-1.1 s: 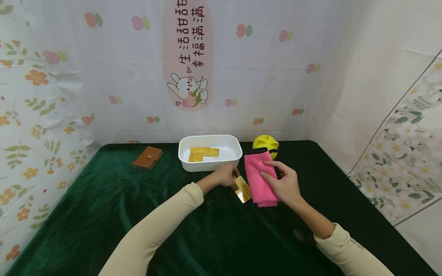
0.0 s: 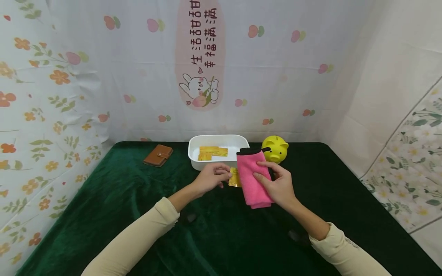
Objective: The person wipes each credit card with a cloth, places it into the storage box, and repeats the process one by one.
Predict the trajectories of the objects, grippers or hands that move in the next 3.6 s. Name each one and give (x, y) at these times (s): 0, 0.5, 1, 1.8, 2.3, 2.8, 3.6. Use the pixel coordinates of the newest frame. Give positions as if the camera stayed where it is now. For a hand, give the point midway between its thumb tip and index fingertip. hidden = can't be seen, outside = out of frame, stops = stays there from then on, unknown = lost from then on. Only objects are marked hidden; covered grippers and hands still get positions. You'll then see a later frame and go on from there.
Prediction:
pink cloth with black trim: (254, 178) (244, 175) (243, 172) (256, 169) (254, 171) (252, 166) (233, 166)
gold credit card: (235, 178) (229, 180) (226, 170) (230, 165) (229, 166) (225, 163) hidden
left hand: (234, 174) (231, 172) (226, 168) (221, 164) (220, 166) (217, 163) (221, 160)
right hand: (259, 169) (249, 169) (248, 164) (259, 162) (258, 163) (258, 159) (238, 159)

